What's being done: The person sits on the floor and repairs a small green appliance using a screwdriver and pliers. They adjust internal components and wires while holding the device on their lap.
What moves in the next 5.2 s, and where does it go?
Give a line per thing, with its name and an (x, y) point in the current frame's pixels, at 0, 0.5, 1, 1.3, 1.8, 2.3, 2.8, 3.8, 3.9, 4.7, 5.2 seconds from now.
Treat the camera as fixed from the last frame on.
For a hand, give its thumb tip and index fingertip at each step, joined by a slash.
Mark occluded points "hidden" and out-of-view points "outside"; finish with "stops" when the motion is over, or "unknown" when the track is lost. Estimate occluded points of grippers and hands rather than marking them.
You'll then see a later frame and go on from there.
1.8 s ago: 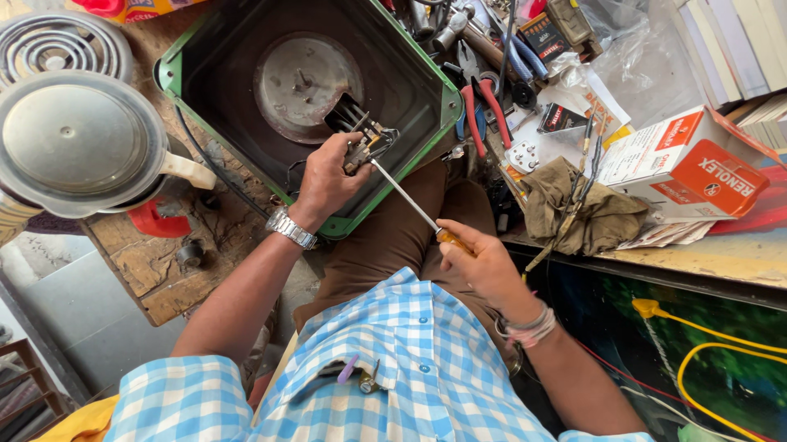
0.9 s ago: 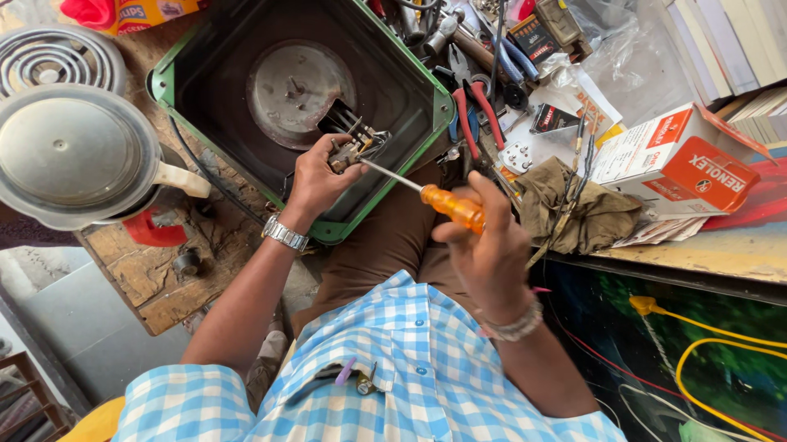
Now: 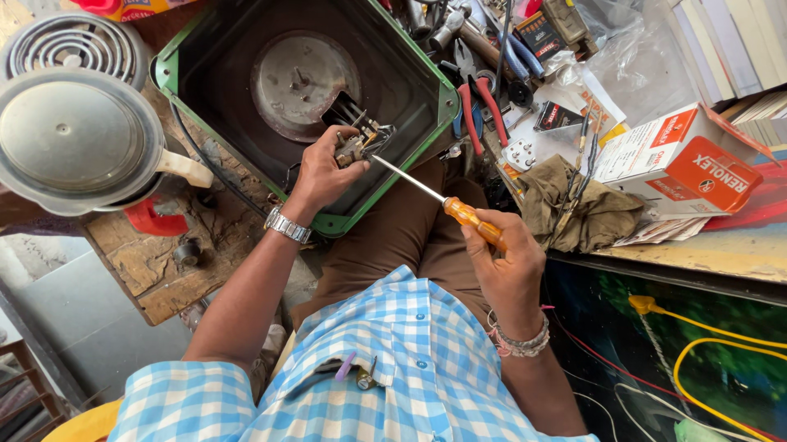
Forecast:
orange-handled screwdriver: (440, 199) (437, 202) (436, 204) (435, 204) (432, 208) (427, 213) (427, 204) (428, 209) stops
right hand: (467, 225)/(479, 212) (463, 230)/(475, 217) (459, 231)/(470, 220) (460, 232)/(470, 221) (453, 249)/(461, 219) (454, 257)/(453, 230) (448, 233)/(444, 210) (443, 231)/(450, 211) (441, 229)/(448, 211) (446, 237)/(441, 211) (444, 240)/(445, 209)

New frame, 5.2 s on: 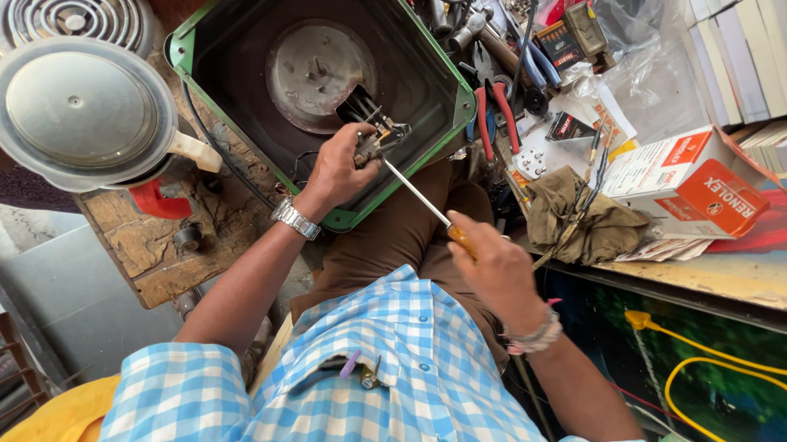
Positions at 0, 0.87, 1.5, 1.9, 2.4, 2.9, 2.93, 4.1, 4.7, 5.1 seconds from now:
orange-handled screwdriver: (440, 216) (425, 145) (435, 140) (443, 132) (475, 155) (441, 225) (440, 224) (436, 226) (439, 220) (447, 214)
left hand: (376, 163)/(371, 128) (380, 187)/(363, 141) (378, 187)/(363, 141) (378, 186)/(364, 141) (380, 165)/(366, 135) (374, 155)/(363, 137) (374, 155)/(363, 137) (375, 155)/(364, 135) stops
right hand: (451, 245)/(454, 214) (432, 160)/(439, 147) (439, 152)/(443, 139) (447, 141)/(451, 132) (489, 194)/(498, 169) (456, 253)/(461, 232) (455, 252)/(460, 230) (455, 254)/(453, 234) (450, 244)/(454, 216) (458, 238)/(467, 212)

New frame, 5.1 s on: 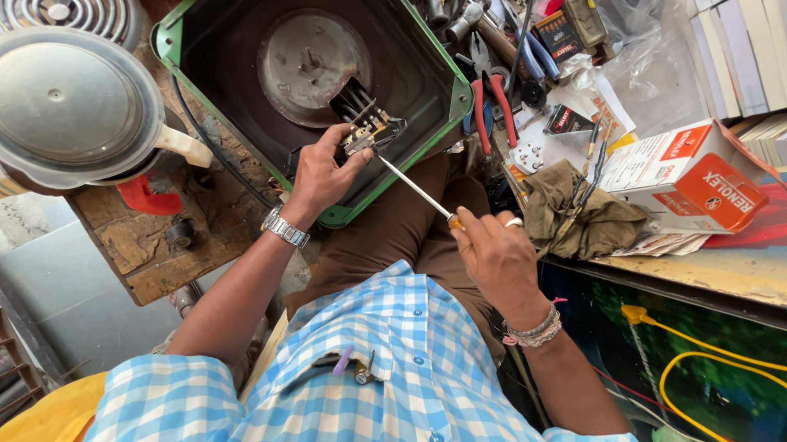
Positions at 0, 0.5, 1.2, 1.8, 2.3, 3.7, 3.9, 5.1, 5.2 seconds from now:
orange-handled screwdriver: (440, 209) (448, 210) (459, 207) (518, 27) hidden hidden hidden hidden hidden
red-handled pliers: (487, 91) (487, 91) (487, 91) (487, 91) (487, 91) (442, 199) (432, 196) (408, 200) (407, 199)
right hand: (451, 233)/(460, 207) (452, 237)/(459, 208) (471, 230)/(480, 208) (511, 60)/(532, 20) (386, 176)/(388, 164) (475, 226)/(466, 212) (453, 218)/(455, 210) (424, 227)/(428, 209) (428, 227)/(423, 198)

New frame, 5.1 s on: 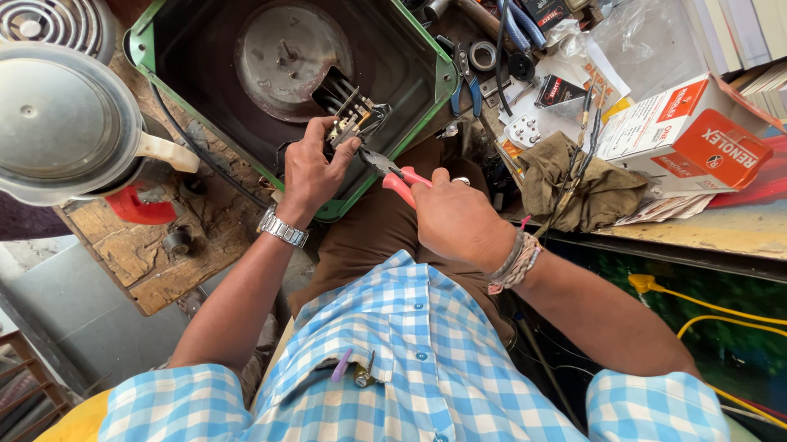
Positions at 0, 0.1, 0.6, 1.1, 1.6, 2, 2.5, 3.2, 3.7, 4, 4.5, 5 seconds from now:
red-handled pliers: (403, 182) (403, 181) (407, 181) (432, 160) (417, 173) (415, 169) (417, 161) (410, 171) (435, 150) (451, 183) (414, 190) (412, 184)
right hand: (422, 208)/(426, 190) (427, 208)/(419, 180) (439, 206)/(432, 194) (458, 187)/(459, 163) (438, 213)/(425, 201) (429, 203)/(421, 195) (427, 184)/(426, 185) (413, 196)/(410, 185) (444, 174)/(441, 174) (467, 209)/(456, 209) (417, 219)/(420, 221) (413, 213)/(419, 203)

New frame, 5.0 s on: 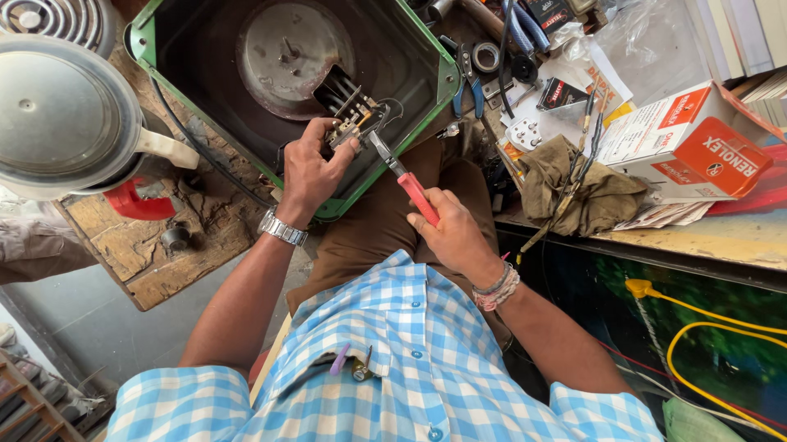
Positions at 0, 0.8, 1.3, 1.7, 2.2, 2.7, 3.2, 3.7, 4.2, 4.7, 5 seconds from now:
red-handled pliers: (411, 185) (412, 183) (408, 207) (402, 198) (403, 194) (387, 203) (424, 205) (404, 258) (412, 246) stops
left hand: (353, 140)/(336, 124) (349, 136)/(337, 125) (351, 137)/(336, 124) (354, 138)/(336, 124) (354, 142)/(337, 126) (356, 142)/(337, 125) (351, 136)/(338, 121) (351, 140)/(339, 122) (354, 141)/(340, 121) (351, 132)/(334, 112) (351, 127)/(333, 105)
right hand: (411, 214)/(417, 205) (411, 217)/(411, 197) (419, 228)/(407, 222) (405, 230)/(396, 215) (404, 228)/(403, 207) (400, 223)/(398, 232) (427, 245)/(430, 228) (440, 263)/(425, 242) (473, 84)/(470, 72) outside outside

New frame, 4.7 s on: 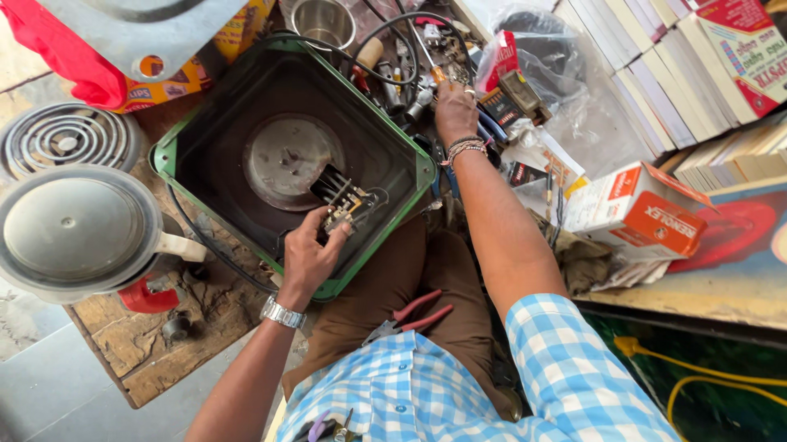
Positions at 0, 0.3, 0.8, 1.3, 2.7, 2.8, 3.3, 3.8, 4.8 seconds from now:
orange-handled screwdriver: (434, 68) (431, 57) (472, 223) (417, 284) (417, 275) (417, 277) (423, 278) (420, 276) (423, 269)
right hand: (440, 80)/(438, 68) (432, 73)/(442, 53) (488, 252)/(496, 236) (437, 309)/(444, 292) (439, 308)/(444, 289) (439, 306)/(440, 285) (445, 305)/(448, 282) (443, 306)/(444, 283) (450, 292)/(446, 272)

